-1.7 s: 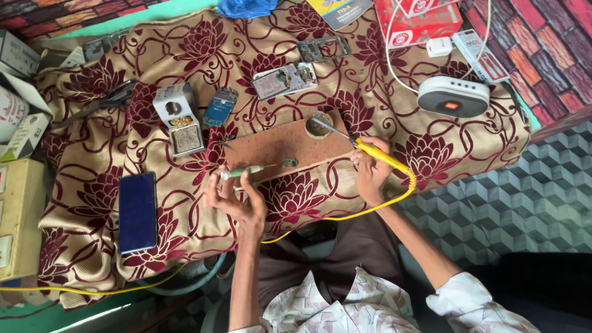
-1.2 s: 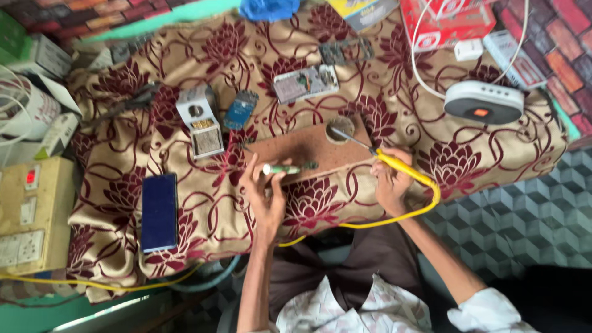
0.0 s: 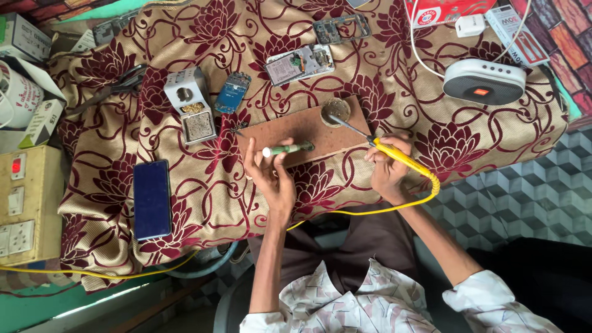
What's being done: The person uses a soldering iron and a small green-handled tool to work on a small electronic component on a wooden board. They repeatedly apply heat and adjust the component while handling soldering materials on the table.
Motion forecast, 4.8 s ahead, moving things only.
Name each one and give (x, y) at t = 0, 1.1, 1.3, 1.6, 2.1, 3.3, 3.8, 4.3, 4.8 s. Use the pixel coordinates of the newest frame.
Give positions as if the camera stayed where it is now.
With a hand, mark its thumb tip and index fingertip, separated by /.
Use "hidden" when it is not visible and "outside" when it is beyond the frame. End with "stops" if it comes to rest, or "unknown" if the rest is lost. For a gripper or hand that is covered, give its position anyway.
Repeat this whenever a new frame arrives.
green-handled screwdriver: (284, 149) (277, 156) (272, 150) (271, 160) (276, 156) (270, 159) (266, 158) (266, 159) (272, 154)
left hand: (280, 155)/(256, 138) (275, 159)/(261, 145) (269, 160)/(255, 147) (267, 165)/(253, 155) (276, 163)/(263, 153) (267, 163)/(255, 151) (263, 162)/(252, 152) (264, 163)/(251, 153) (270, 156)/(253, 139)

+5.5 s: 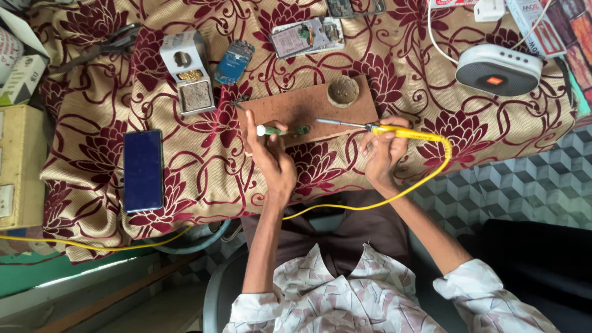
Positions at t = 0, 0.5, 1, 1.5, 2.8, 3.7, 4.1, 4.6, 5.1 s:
yellow soldering iron: (385, 130) (382, 132) (376, 136) (383, 132) (353, 117) (323, 75) (355, 109) (397, 111) (396, 114)
left hand: (272, 138)/(247, 116) (271, 135)/(247, 109) (276, 147)/(260, 111) (271, 139)/(250, 107) (273, 144)/(255, 111) (273, 141)/(255, 108) (268, 140)/(256, 109) (268, 139)/(252, 110) (268, 140)/(251, 111)
right hand: (391, 133)/(383, 126) (388, 133)/(379, 127) (378, 134)/(372, 128) (390, 125)/(382, 123) (346, 114)/(350, 116) (305, 90)/(330, 82) (337, 109)/(347, 116) (384, 110)/(391, 103) (387, 116)/(393, 104)

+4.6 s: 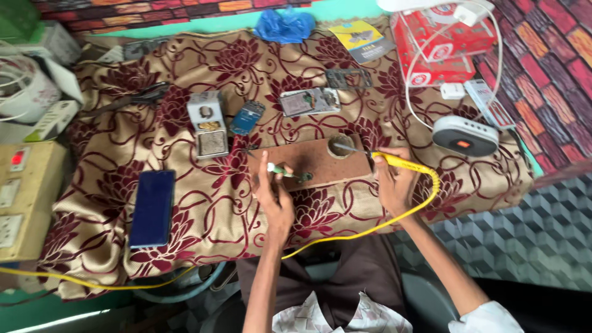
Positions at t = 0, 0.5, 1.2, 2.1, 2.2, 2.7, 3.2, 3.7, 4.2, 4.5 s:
yellow soldering iron: (387, 158) (386, 161) (368, 177) (360, 177) (360, 176) (359, 177) (360, 175) (334, 154) (324, 149) (324, 147)
right hand: (376, 157)/(381, 152) (378, 162)/(383, 153) (370, 167)/(365, 169) (364, 170)/(359, 172) (365, 169)/(360, 171) (365, 170)/(361, 172) (363, 170)/(361, 172) (322, 152)/(334, 160) (309, 147)/(322, 159) (307, 149)/(319, 158)

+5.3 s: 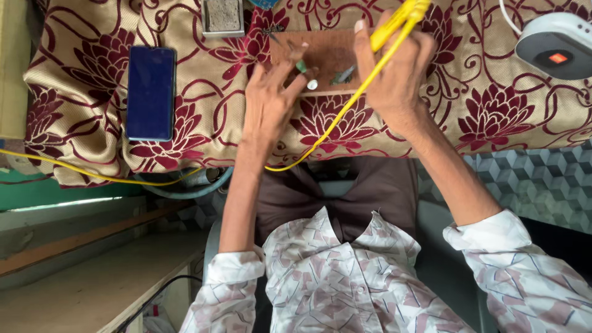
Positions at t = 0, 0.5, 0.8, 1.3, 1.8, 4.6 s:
yellow soldering iron: (381, 36) (392, 36) (394, 47) (414, 53) (415, 57) (438, 83)
left hand: (286, 82)/(307, 73) (280, 96)/(295, 61) (283, 96)/(282, 60) (279, 118)/(268, 68) (284, 125)/(280, 85) unknown
right hand: (357, 43)/(374, 38) (361, 38)/(377, 32) (370, 42)/(383, 64) (384, 49)/(400, 75) (390, 60)/(401, 71) (433, 80)/(444, 71)

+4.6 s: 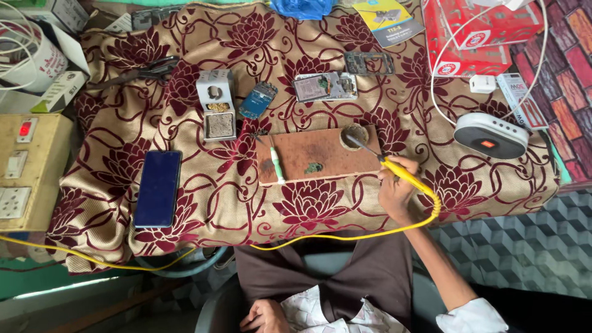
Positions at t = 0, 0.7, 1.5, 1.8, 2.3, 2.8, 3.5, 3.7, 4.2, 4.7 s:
yellow soldering iron: (392, 166) (385, 169) (376, 174) (375, 170) (373, 171) (372, 169) (372, 170) (371, 169) (364, 167) (342, 135)
right hand: (389, 164)/(395, 158) (382, 175)/(387, 166) (385, 164)/(377, 165) (385, 164)/(377, 165) (383, 164)/(376, 164) (381, 162)/(375, 163) (380, 163)/(374, 164) (379, 162)/(374, 163) (366, 158)/(365, 160) (328, 132)/(335, 140)

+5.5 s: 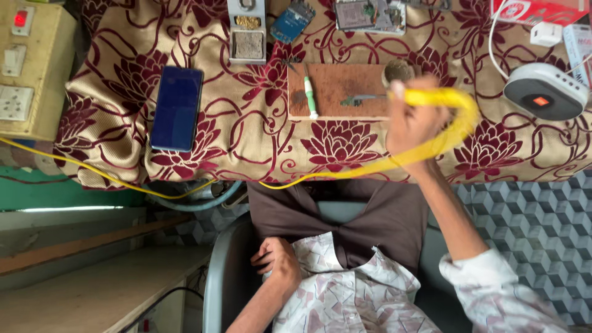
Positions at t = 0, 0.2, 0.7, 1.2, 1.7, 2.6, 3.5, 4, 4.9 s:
yellow soldering iron: (413, 96) (471, 108) (455, 98) (455, 103) (426, 110) (417, 110) (435, 111) (434, 112) (436, 116)
green-handled screwdriver: (309, 93) (309, 93) (309, 93) (309, 93) (309, 93) (309, 93) (324, 87) (345, 70) (344, 80)
left hand: (257, 257)/(245, 263) (257, 255)/(244, 261) (257, 256)/(245, 261) (255, 254)/(243, 260) (256, 257)/(244, 264) (252, 256)/(241, 264) (313, 115)/(329, 81) (337, 73)/(350, 68) (333, 67)/(346, 70)
right hand: (396, 81)/(405, 91) (474, 104)/(476, 98) (454, 98)/(459, 92) (456, 101)/(456, 94) (440, 106)/(428, 103) (432, 105)/(423, 104) (447, 106)/(436, 104) stops

